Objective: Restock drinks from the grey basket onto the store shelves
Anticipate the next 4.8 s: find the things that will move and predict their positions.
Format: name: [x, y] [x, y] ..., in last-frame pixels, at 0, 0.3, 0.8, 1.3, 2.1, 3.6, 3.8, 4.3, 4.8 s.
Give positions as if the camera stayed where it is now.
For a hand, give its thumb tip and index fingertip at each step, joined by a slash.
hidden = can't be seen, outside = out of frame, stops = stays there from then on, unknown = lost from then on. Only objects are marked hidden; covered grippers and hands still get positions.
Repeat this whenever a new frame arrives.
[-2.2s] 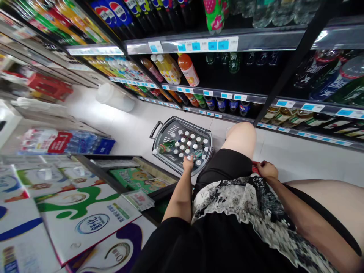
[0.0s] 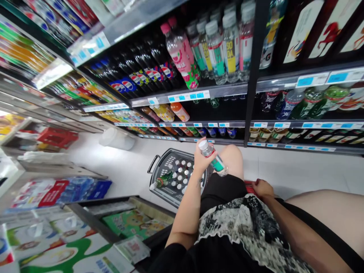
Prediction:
clear bottle with teal label: [213, 159] [214, 160] [223, 151] [217, 51] [211, 44] [210, 39] stops
left hand: [217, 151]/[206, 138] [213, 155]/[205, 146] [227, 150]/[220, 138] [218, 78]/[206, 63] [205, 55]/[192, 31] [199, 57]/[194, 29] [199, 56]/[194, 30] [198, 58]/[194, 30] [199, 61]/[192, 30]

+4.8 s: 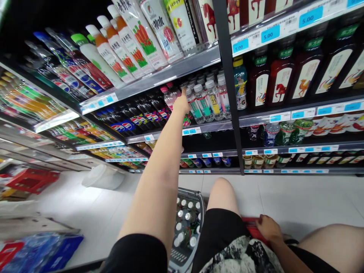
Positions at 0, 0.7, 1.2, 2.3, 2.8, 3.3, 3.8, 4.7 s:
left hand: [191, 108]/[185, 89] [223, 82]/[224, 73] [217, 83]/[218, 74] [210, 86]/[209, 85] [198, 90]/[200, 85] [190, 88]/[190, 82] [189, 97]/[188, 88] [202, 107]/[203, 86]

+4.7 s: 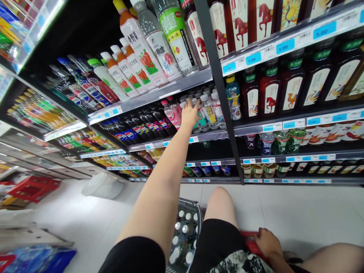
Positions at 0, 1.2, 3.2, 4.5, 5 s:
green bottle with white cap: hidden [147, 242] [153, 236] hidden [207, 201]
left hand: [199, 118]/[199, 100] [186, 268]/[188, 266] [148, 248]/[146, 249] unknown

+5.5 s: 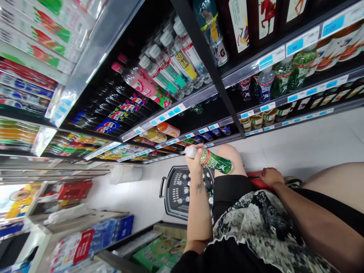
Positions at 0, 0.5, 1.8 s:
green bottle with white cap: [212, 160] [210, 160] [192, 120]
left hand: [201, 148]/[195, 147] [197, 147]/[194, 148] [187, 115]/[184, 118]

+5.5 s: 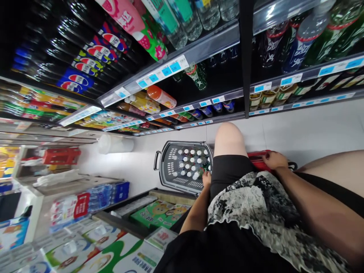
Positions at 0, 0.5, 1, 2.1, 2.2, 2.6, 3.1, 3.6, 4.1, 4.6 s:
frosted bottle with blue label: hidden hidden hidden [222, 164] [227, 159] [234, 162] [228, 156] [220, 156] [219, 154] [226, 90]

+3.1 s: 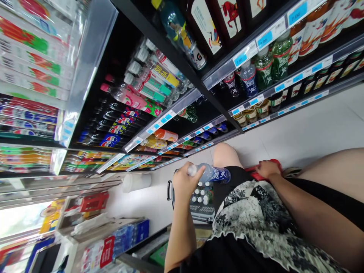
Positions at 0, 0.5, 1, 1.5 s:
frosted bottle with blue label: [210, 173] [206, 174] [207, 172] [200, 124]
left hand: [201, 166]/[194, 170] [194, 170]/[189, 170] [190, 161]/[187, 164] [189, 124]/[182, 124]

